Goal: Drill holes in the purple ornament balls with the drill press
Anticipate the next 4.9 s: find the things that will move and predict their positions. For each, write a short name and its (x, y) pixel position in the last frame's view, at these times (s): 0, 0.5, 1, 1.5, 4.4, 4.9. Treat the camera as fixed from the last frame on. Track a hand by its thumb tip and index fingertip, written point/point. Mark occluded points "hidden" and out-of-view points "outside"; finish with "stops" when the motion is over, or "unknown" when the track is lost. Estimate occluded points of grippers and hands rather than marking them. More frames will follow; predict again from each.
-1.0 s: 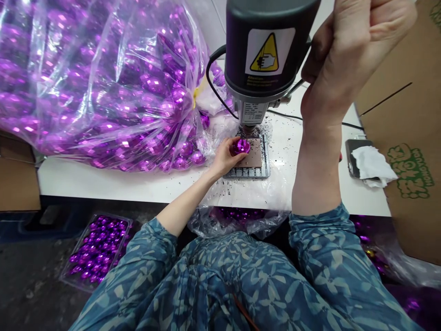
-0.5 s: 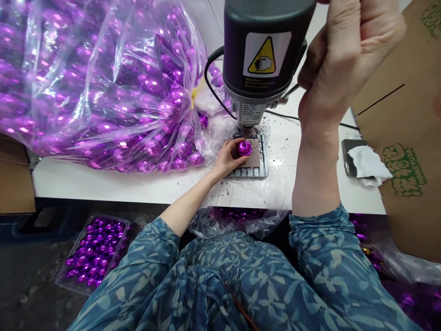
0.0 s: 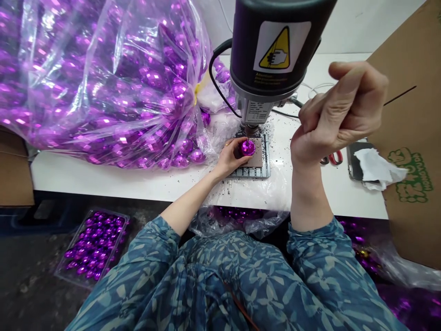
drill press feed lever: (297, 103) (296, 107) (303, 89) stops
purple ornament ball: (247, 147) (247, 147) (247, 148) (234, 158) hidden hidden
left hand: (250, 157)/(247, 139) (251, 157)/(246, 140) (251, 157)/(245, 140) (240, 167)/(232, 150) (245, 152)/(240, 137) (249, 158)/(247, 142)
right hand: (358, 74)/(326, 70) (329, 122)/(317, 109) outside outside outside outside

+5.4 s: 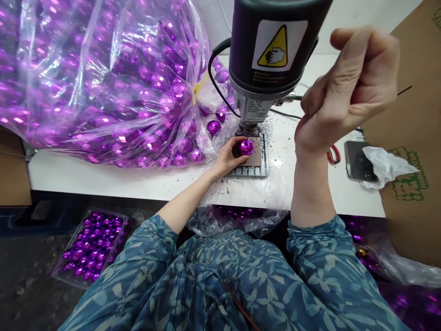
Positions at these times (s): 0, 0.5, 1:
right hand: (363, 38)/(322, 39) (346, 87)/(321, 82) (328, 121)/(304, 110)

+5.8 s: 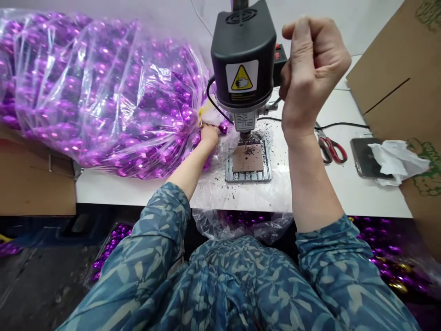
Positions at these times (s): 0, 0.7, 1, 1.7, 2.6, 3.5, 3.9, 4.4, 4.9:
drill press feed lever: (278, 101) (276, 101) (277, 101) (278, 101) (275, 107) (273, 114) (274, 114) (270, 101) (269, 100)
purple ornament ball: hidden (230, 154) (239, 153) (246, 153) (247, 154) (247, 153) (247, 153) (243, 162) hidden
left hand: (215, 133)/(217, 126) (230, 148)/(233, 145) (243, 155)/(238, 151) (249, 160)/(244, 147) (253, 161)/(246, 147) (253, 161)/(246, 149) (253, 161)/(245, 148) (250, 170)/(242, 157) (228, 155)/(234, 157)
right hand: (304, 8)/(278, 39) (300, 18)/(284, 41) (304, 18)/(287, 40) (304, 21)/(302, 54) (303, 53)/(282, 60) (301, 115)/(289, 110) (297, 129)/(280, 121) (290, 27)/(282, 43) (297, 30)/(282, 42)

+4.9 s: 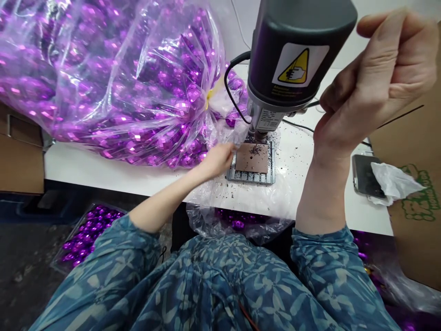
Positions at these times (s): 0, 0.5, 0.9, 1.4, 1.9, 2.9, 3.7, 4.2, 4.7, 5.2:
drill press feed lever: (314, 104) (315, 104) (314, 106) (315, 108) (313, 108) (306, 121) (314, 107) (313, 105) (316, 106) (318, 107)
purple ornament ball: (232, 120) (233, 119) (237, 154) (248, 148) (254, 153) (254, 154) (255, 214) hidden hidden hidden
left hand: (234, 152)/(239, 155) (237, 120)/(238, 118) (231, 143)/(239, 142) (250, 153)/(247, 139) (256, 162)/(253, 145) (257, 162)/(251, 145) (256, 226)/(260, 209) (239, 197)/(249, 203) (221, 155)/(215, 152) (211, 146)/(218, 140)
right hand: (399, 18)/(356, 33) (396, 19)/(358, 35) (400, 13)/(355, 40) (398, 14)/(358, 40) (384, 28)/(361, 35) (337, 135)/(316, 122) (391, 14)/(352, 37) (383, 23)/(353, 41) (396, 27)/(357, 36) (395, 30)/(355, 41)

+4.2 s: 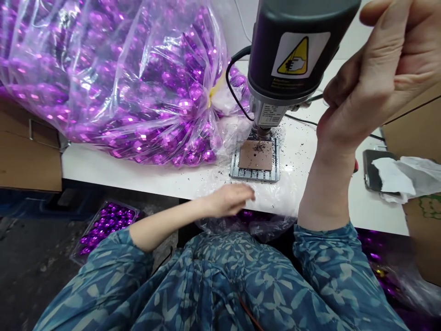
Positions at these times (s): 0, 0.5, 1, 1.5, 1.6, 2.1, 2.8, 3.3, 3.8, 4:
drill press feed lever: (316, 97) (319, 97) (320, 98) (321, 99) (320, 100) (320, 102) (320, 102) (316, 106) (310, 109) (310, 111)
purple ornament ball: hidden hidden (220, 135) (231, 134) (233, 138) (250, 145) (257, 150) stops
left hand: (243, 195)/(253, 200) (224, 153)/(218, 150) (214, 145)/(221, 138) (225, 121)/(233, 123) (227, 126)/(235, 131) (253, 148)/(240, 140) (259, 161)/(255, 145) stops
right hand: (391, 3)/(357, 26) (404, 6)/(361, 19) (402, 8)/(359, 25) (409, 11)/(360, 25) (409, 11)/(356, 31) (406, 17)/(349, 32) (398, 28)/(355, 28) (375, 72)/(346, 65) (353, 112)/(336, 99) (345, 125)/(330, 112)

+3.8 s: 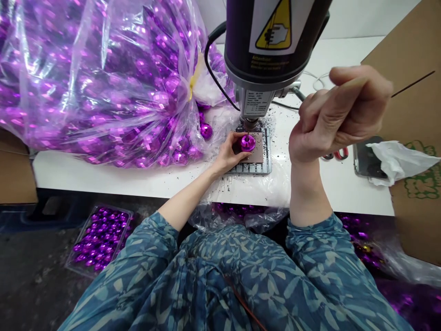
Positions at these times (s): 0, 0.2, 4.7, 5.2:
drill press feed lever: (298, 93) (299, 96) hidden (284, 75)
left hand: (252, 154)/(246, 136) (252, 154)/(246, 135) (251, 224)/(254, 222) (203, 118)/(207, 115)
right hand: (346, 93)/(327, 79) (337, 109)/(320, 95) unknown

